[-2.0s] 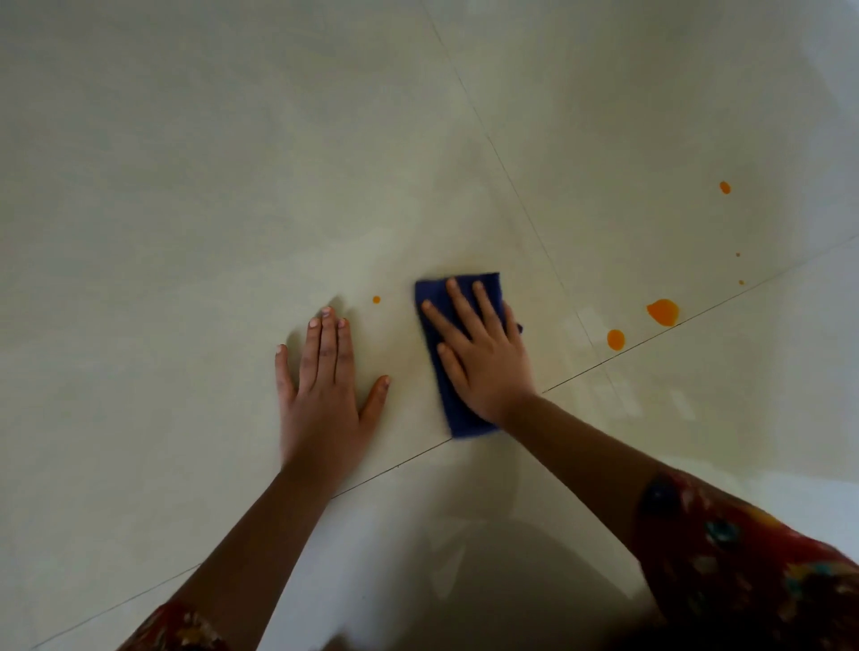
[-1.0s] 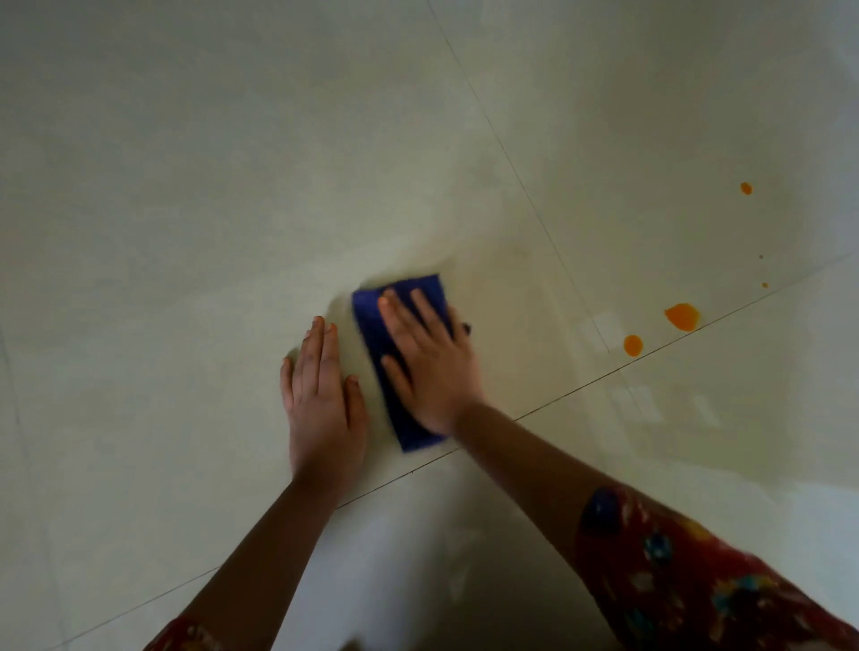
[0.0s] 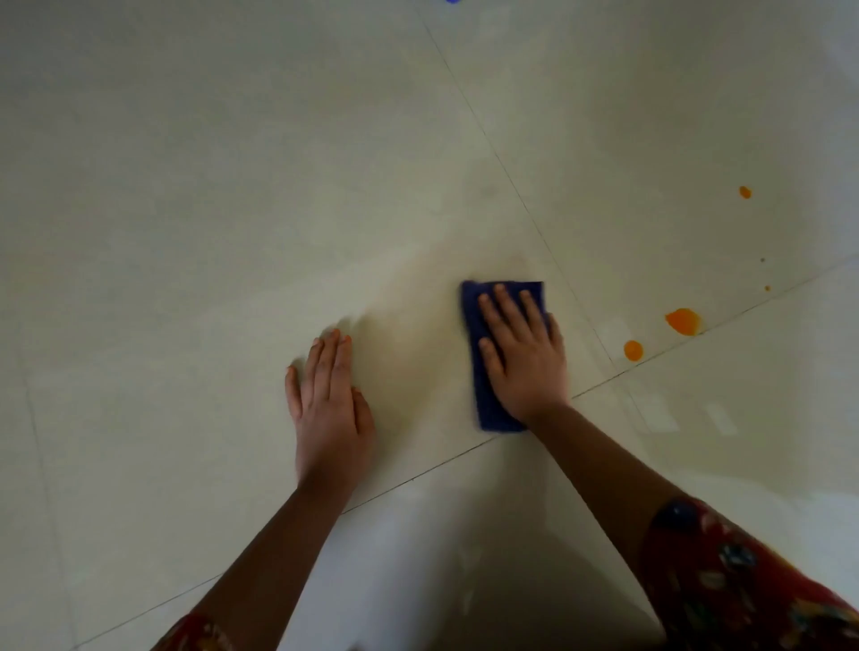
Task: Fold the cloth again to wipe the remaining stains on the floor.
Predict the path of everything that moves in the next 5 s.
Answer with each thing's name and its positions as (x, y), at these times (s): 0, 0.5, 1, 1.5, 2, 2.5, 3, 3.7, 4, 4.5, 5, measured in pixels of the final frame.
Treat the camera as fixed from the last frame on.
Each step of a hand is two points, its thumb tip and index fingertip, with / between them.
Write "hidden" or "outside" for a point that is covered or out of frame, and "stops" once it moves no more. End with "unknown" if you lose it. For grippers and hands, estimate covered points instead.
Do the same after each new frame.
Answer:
blue cloth: (506, 352) (448, 286) (473, 352) (550, 409) (544, 428) (561, 364) (711, 305) (754, 368) (809, 368) (828, 356) (819, 299)
left hand: (346, 390)/(341, 338) (215, 440)/(186, 393) (228, 435)/(208, 392) (341, 418)/(330, 374) (418, 390)/(415, 351) (432, 364)/(434, 329) (576, 313)/(574, 298) (612, 329)/(592, 296) (612, 307)/(597, 274) (626, 311)/(620, 275) (633, 304)/(628, 267)
right hand: (488, 337)/(491, 295) (418, 273)/(426, 235) (451, 351)/(439, 308) (529, 406)/(515, 358) (520, 414)/(523, 363) (576, 318)/(543, 305) (762, 251)/(674, 257) (770, 405)/(741, 345) (777, 367)/(787, 337) (798, 332)/(825, 314) (797, 273)/(817, 254)

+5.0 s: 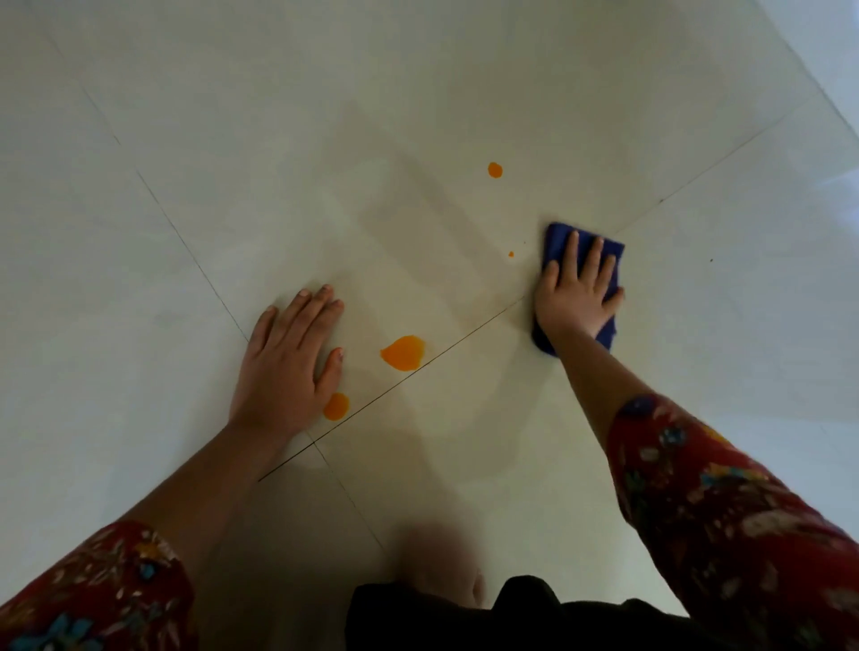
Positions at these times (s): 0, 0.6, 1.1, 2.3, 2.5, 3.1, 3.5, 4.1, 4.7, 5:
blue cloth: (578, 289) (502, 278) (509, 263) (516, 274) (444, 328) (558, 440) (458, 343) (358, 425) (393, 377) (346, 251)
left hand: (335, 347)/(332, 299) (334, 346)/(333, 298) (334, 346)/(331, 297) (332, 347)/(331, 299) (329, 348)/(331, 300) (341, 383)/(342, 331) (275, 387)/(270, 337) (253, 392)/(261, 345) (244, 374)/(252, 335) (190, 337)/(166, 292)
right hand: (553, 264)/(577, 236) (471, 269)/(475, 228) (481, 243)/(493, 208) (488, 259)/(493, 223) (413, 335)/(403, 292) (531, 424)/(540, 381) (423, 327)/(442, 285) (341, 461)/(298, 438) (374, 413)/(336, 393) (305, 255)/(291, 210)

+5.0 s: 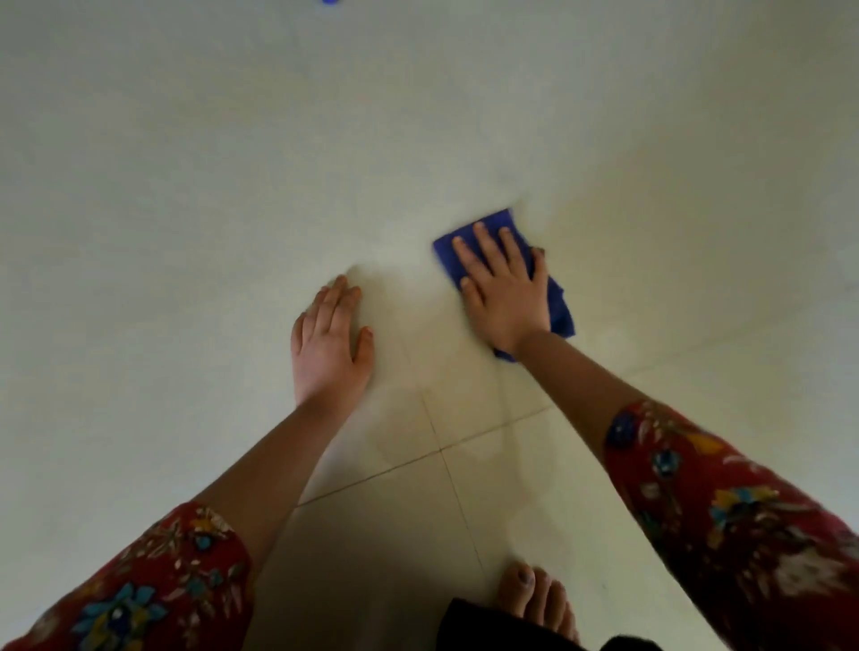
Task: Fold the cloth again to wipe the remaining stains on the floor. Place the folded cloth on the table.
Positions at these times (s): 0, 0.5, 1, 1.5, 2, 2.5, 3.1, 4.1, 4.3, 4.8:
blue cloth: (503, 282) (408, 260) (642, 238) (622, 385) (531, 408) (633, 314) (619, 242) (384, 446) (464, 339) (233, 475)
left hand: (362, 330)/(352, 289) (304, 304)/(284, 268) (483, 280)/(481, 239) (420, 416)/(450, 373) (401, 417)/(425, 362) (433, 423)/(438, 345) (431, 423)/(438, 345) (245, 519)/(264, 432) (184, 537)/(192, 445) (115, 494)/(125, 465)
right hand: (467, 278)/(463, 237) (374, 268)/(358, 234) (615, 219)/(635, 185) (572, 370)/(597, 329) (586, 363)/(578, 334) (605, 283)/(619, 250) (591, 211)/(607, 181) (331, 500)/(307, 451) (415, 354)/(414, 300) (186, 452)/(173, 415)

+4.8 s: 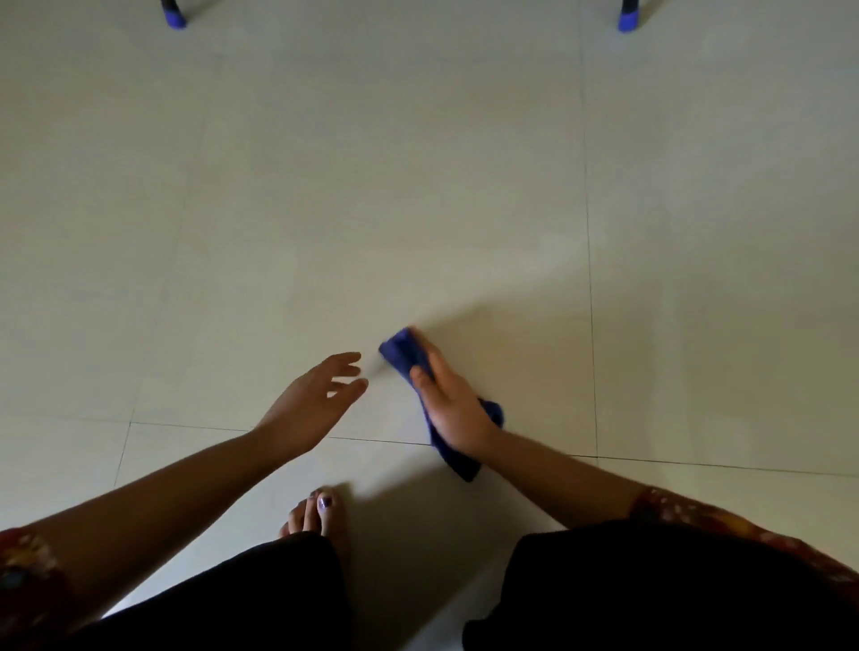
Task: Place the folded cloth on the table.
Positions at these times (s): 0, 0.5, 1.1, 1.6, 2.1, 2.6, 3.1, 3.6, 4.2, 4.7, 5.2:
blue cloth: (438, 400) (471, 288) (448, 138) hidden hidden hidden hidden hidden hidden hidden hidden
left hand: (363, 376)/(365, 359) (473, 191)/(493, 212) (342, 36)/(368, 44) unknown
right hand: (414, 368)/(407, 336) (488, 198)/(466, 179) (559, 35)/(510, 35) unknown

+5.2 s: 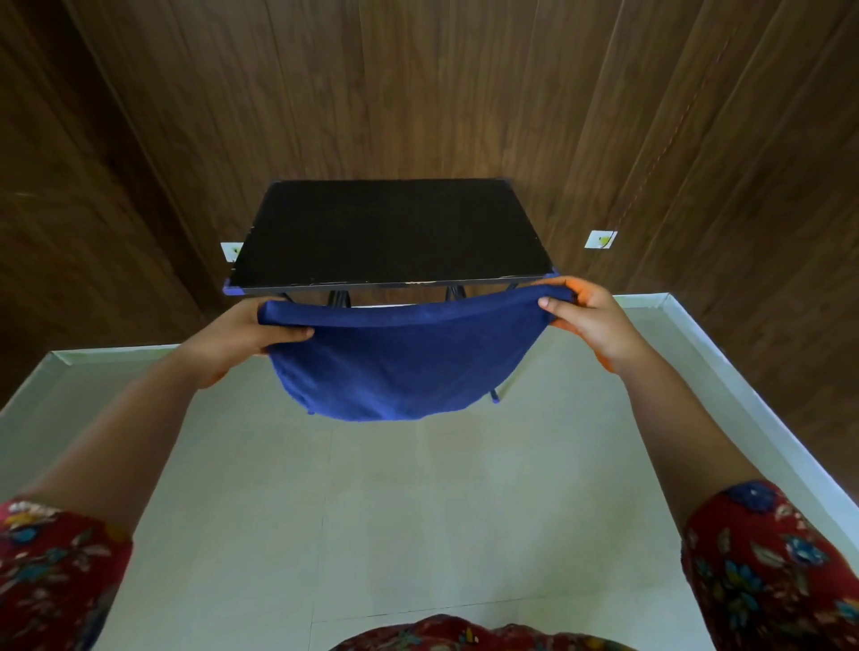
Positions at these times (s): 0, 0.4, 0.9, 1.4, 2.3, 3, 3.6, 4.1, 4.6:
blue cloth: (409, 357) (424, 370) (400, 436) (405, 384) (385, 398) (380, 377) (402, 270) (386, 223) (366, 214)
left hand: (313, 333)/(319, 312) (309, 330)/(315, 328) (315, 431)/(327, 386) (319, 392)/(314, 385) (370, 327)/(396, 341) (313, 378)/(327, 358) (372, 236)/(376, 242) (352, 183)/(365, 181) (337, 214)/(342, 215)
right hand: (541, 297)/(537, 285) (536, 304)/(519, 320) (502, 407)/(496, 385) (511, 366)/(502, 362) (398, 337)/(381, 336) (404, 334)/(400, 324) (395, 243)/(387, 240) (386, 204)/(383, 205) (384, 192)/(379, 190)

